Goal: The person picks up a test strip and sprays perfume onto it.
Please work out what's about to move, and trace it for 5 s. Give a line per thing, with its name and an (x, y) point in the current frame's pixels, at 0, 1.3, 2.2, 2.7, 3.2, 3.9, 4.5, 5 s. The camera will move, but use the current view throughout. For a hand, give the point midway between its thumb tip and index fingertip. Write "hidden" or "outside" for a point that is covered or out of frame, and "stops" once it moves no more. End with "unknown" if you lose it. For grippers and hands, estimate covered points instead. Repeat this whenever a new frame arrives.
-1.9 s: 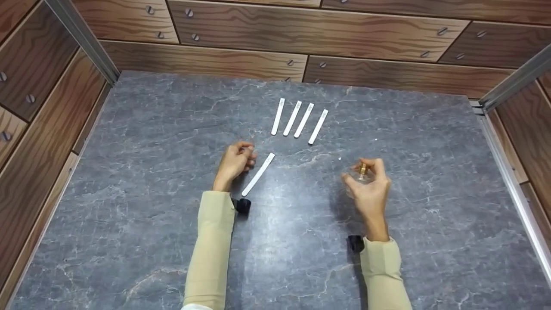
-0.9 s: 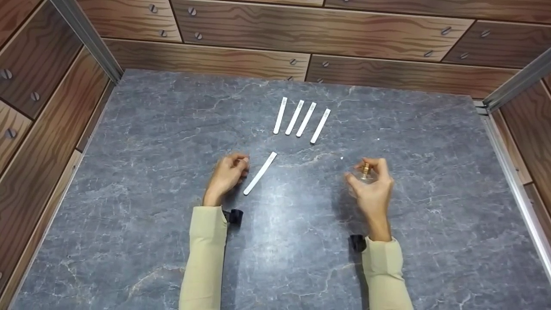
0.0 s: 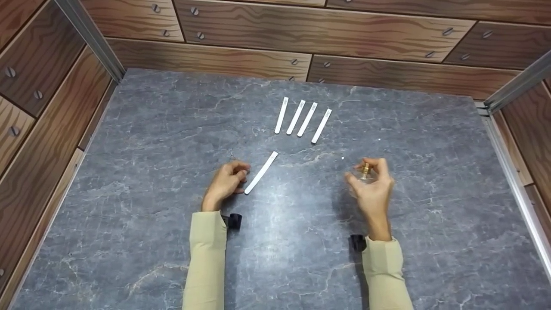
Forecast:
white paper test strip: (262, 173) (263, 171) (263, 171) (266, 172) (279, 160) (297, 160) (309, 163) (310, 164)
left hand: (257, 175) (262, 184) (261, 183) (261, 188) (278, 182) (294, 183) (304, 187) (306, 188)

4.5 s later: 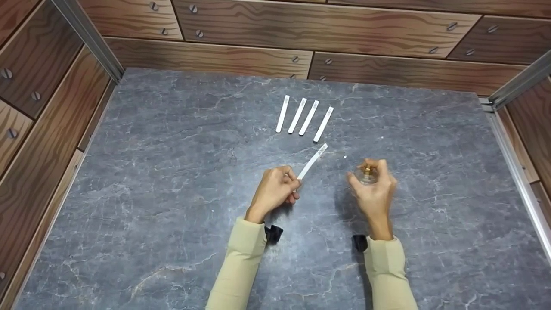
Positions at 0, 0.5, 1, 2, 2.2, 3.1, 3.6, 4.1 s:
white paper test strip: (311, 163) (312, 164) (312, 164) (313, 164) (312, 164) (310, 163) (303, 157) (289, 136)
left hand: (307, 187) (309, 188) (308, 188) (310, 189) (309, 188) (307, 187) (302, 180) (291, 161)

